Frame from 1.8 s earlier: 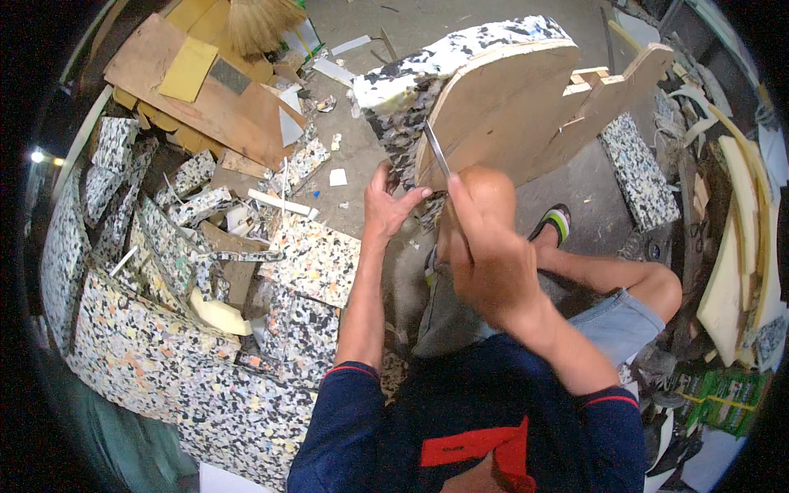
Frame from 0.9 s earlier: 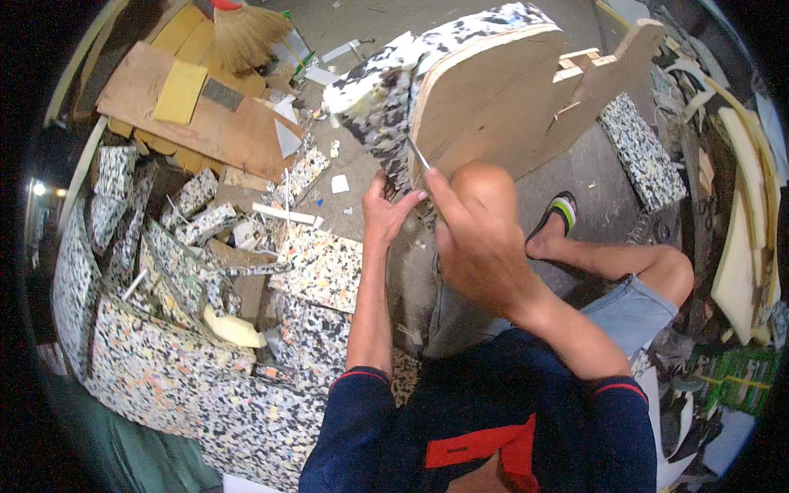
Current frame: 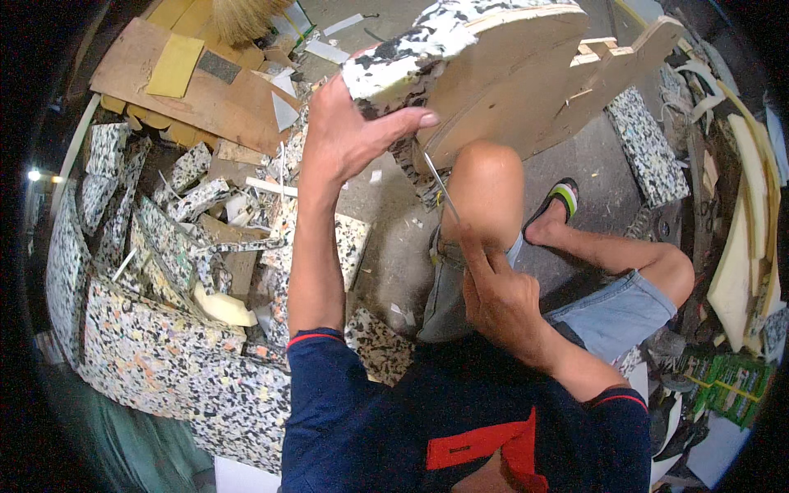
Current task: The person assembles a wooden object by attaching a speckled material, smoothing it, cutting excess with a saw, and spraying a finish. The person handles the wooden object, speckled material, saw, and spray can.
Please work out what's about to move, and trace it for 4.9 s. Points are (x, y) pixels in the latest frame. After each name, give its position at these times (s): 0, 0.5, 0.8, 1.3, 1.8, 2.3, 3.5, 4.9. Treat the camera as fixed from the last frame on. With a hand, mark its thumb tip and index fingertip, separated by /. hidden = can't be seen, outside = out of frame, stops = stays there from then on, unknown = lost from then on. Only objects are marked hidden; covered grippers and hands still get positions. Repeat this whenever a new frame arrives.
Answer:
foam-padded plywood frame: (524, 80) (514, 77) (513, 83) (492, 83) (497, 72) (508, 89) (525, 12) (528, 70)
long knife with wooden handle: (461, 224) (456, 222) (437, 183) (440, 193) (476, 252) (618, 69) (656, 31) (703, 201)
short speckled foam offcut: (394, 92) (381, 79) (388, 82) (385, 84) (383, 81) (337, 124) hidden hidden
left hand: (420, 121)/(385, 75) (417, 87)/(397, 61) (423, 86)/(402, 52) (428, 76)/(400, 34) (408, 91)/(369, 45) (426, 179)/(407, 158) outside (504, 22)/outside
right hand: (469, 275)/(461, 224) (468, 268)/(459, 216) (447, 224)/(434, 178) (455, 238)/(443, 189) (495, 299)/(490, 249) (594, 105)/(603, 92) (659, 17)/(644, 12) (718, 257)/(700, 186)

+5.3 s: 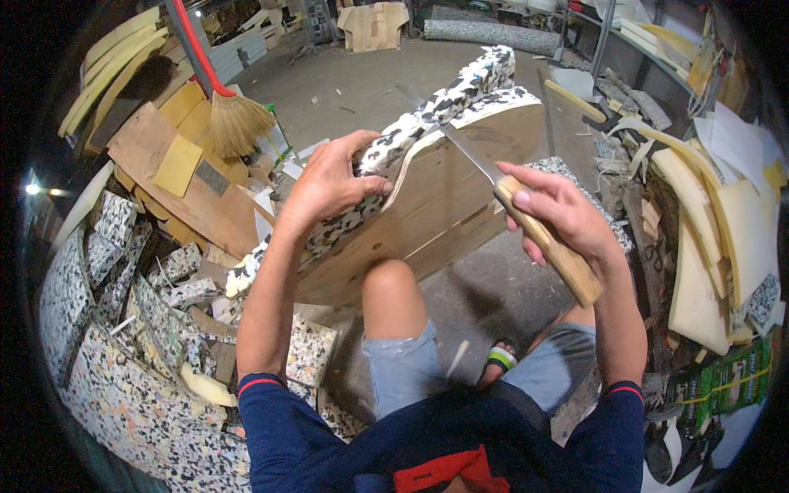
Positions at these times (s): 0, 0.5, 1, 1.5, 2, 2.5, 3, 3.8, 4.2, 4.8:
foam-padded plywood frame: (419, 203) (416, 209) (410, 209) (415, 203) (413, 211) (412, 214) (411, 212) (406, 212) stops
long knife with wooden handle: (498, 182) (504, 194) (507, 211) (498, 221) (485, 224) (469, 222) (462, 231) (446, 236) (450, 269) (451, 271)
long speckled foam offcut: (380, 160) (370, 172) (365, 178) (372, 169) (367, 174) (364, 180) (359, 183) (354, 181) stops
left hand: (389, 185)/(374, 136) (359, 201)/(348, 177) (360, 198)/(349, 174) (356, 196)/(348, 172) (360, 198)/(352, 171) (361, 196)/(352, 169) (360, 193)/(351, 168) stops
right hand: (518, 198)/(498, 173) (516, 211)/(498, 181) (523, 231)/(504, 198) (510, 245)/(494, 209) (494, 252)/(483, 213) (483, 253)/(474, 200) (480, 268)/(471, 216) (458, 272)/(453, 219) (463, 301)/(458, 253) (463, 303)/(457, 256)

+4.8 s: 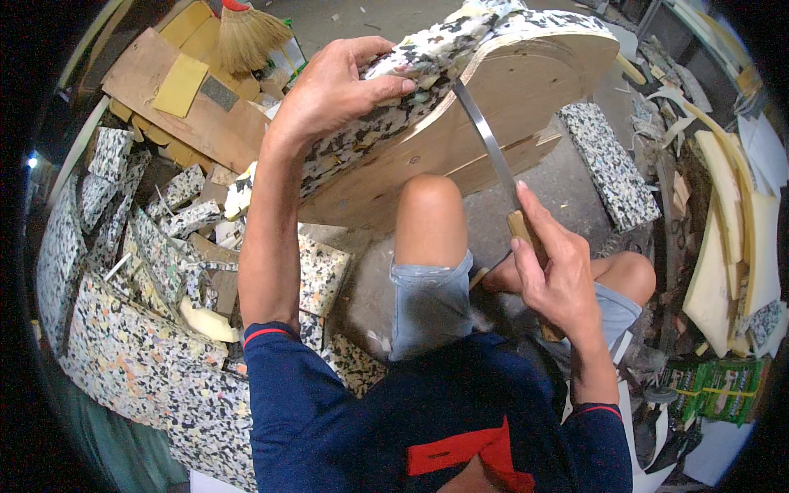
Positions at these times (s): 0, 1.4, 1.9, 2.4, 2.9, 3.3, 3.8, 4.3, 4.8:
foam-padded plywood frame: (456, 123) (463, 124) (467, 123) (463, 123) (463, 124) (460, 132) (458, 133) (453, 137) (447, 142)
long knife with wooden handle: (512, 197) (469, 174) (455, 169) (446, 172) (438, 179) (455, 237) (426, 187) (422, 195) (427, 226)
long speckled foam offcut: (397, 84) (394, 83) (396, 83) (394, 85) (393, 87) (377, 103) (370, 100) (367, 107) (370, 109)
left hand: (405, 86)/(393, 63) (406, 87)/(395, 62) (408, 87)/(396, 61) (408, 86)/(396, 61) (406, 90)/(391, 61) (359, 122)/(328, 71) (305, 140)/(286, 122) (306, 139)/(290, 122) (307, 139)/(293, 122)
right hand: (520, 237)/(522, 180) (480, 209)/(477, 156) (465, 204)/(464, 154) (459, 208)/(458, 157) (449, 218)/(449, 171) (461, 266)/(461, 214) (429, 216)/(430, 171) (429, 224)/(426, 175) (434, 252)/(429, 202)

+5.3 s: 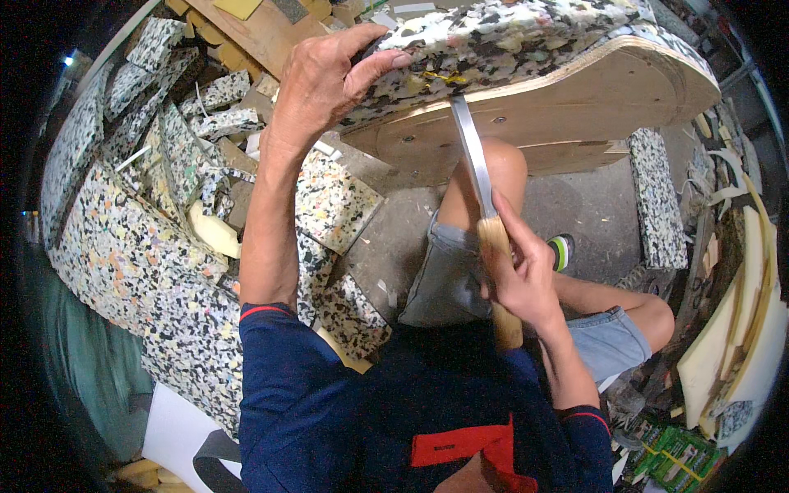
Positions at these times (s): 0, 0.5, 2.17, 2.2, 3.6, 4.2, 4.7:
long knife with wooden handle: (486, 212) (473, 225) (435, 219) (437, 221) (403, 179) (393, 182) (408, 212)
long speckled foam offcut: (481, 49) (480, 50) (468, 52) (466, 52) (459, 52) (457, 51) (452, 54)
left hand: (393, 56)/(384, 34) (394, 54)/(384, 35) (393, 51)/(386, 32) (394, 52)/(386, 32) (401, 43)/(383, 30) stops
right hand: (486, 242)/(491, 194) (475, 257)/(483, 201) (440, 253)/(441, 204) (441, 253)/(441, 205) (410, 202)/(409, 148) (400, 206)/(395, 152) (415, 240)/(410, 187)

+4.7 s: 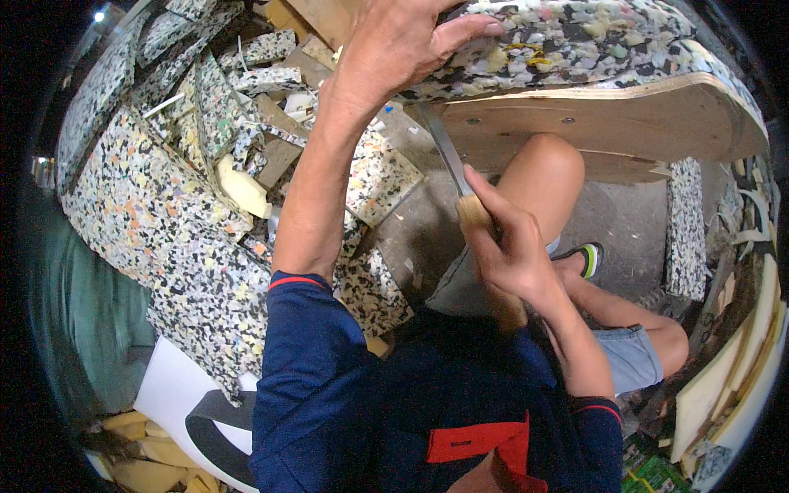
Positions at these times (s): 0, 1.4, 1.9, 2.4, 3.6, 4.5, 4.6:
foam-padded plywood frame: (592, 126) (594, 116) (594, 116) (617, 110) (641, 124) (517, 68) (551, 72)
long knife with wooden handle: (465, 195) (461, 237) (521, 230) hidden hidden (601, 302) (601, 302)
long speckled foam offcut: (542, 43) outside hidden (198, 86) hidden hidden hidden
left hand: (485, 20)/(465, 6) outside (137, 74)/(116, 93) (540, 116)/(504, 46) (731, 105)/(702, 45) outside outside
right hand: (468, 225)/(470, 170) (486, 286)/(481, 239) (551, 294)/(550, 245) (728, 334)/(758, 307) (561, 345)/(560, 344) (657, 208)/(681, 196) (652, 197)/(665, 189)

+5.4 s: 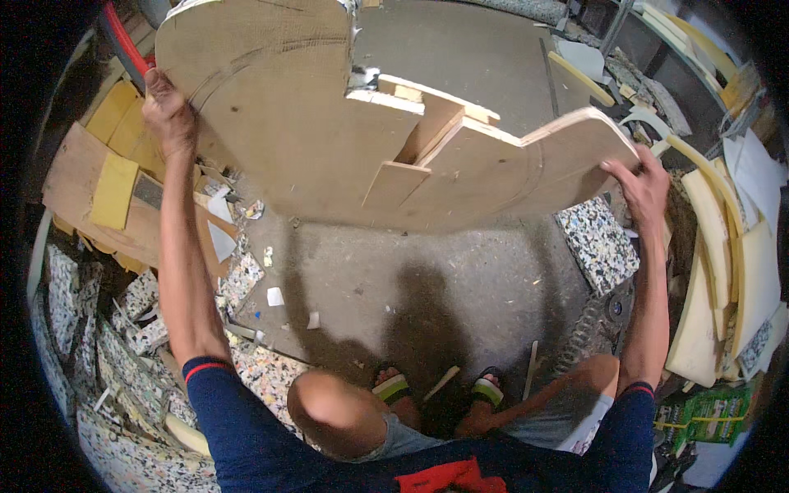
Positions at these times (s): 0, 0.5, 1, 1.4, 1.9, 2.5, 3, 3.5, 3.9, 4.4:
foam-padded plywood frame: (382, 136) (369, 225) (358, 249) (350, 249) (339, 249) (327, 251) (323, 251) (328, 251) stops
metal spray gun: (598, 374) (598, 374) (598, 374) (596, 376) (594, 371) (451, 272) (398, 249) (403, 247) (409, 249) (438, 248)
left hand: (154, 79)/(177, 86) (292, 269)/(319, 255) (346, 349)/(373, 341) (324, 339)/(347, 333) (303, 337)/(324, 321) (268, 337)/(287, 313) (251, 345)/(263, 320) (260, 345)/(270, 322) (260, 345)/(271, 322) (267, 349)/(280, 325)
right hand: (600, 166)/(615, 157) (400, 329)/(407, 327) (439, 371)/(448, 358) (583, 377)/(585, 395) (611, 366)/(608, 372) (471, 283)/(473, 286) (405, 246)/(410, 256) (408, 235)/(413, 248) (417, 232)/(423, 248) (439, 226)/(449, 240)

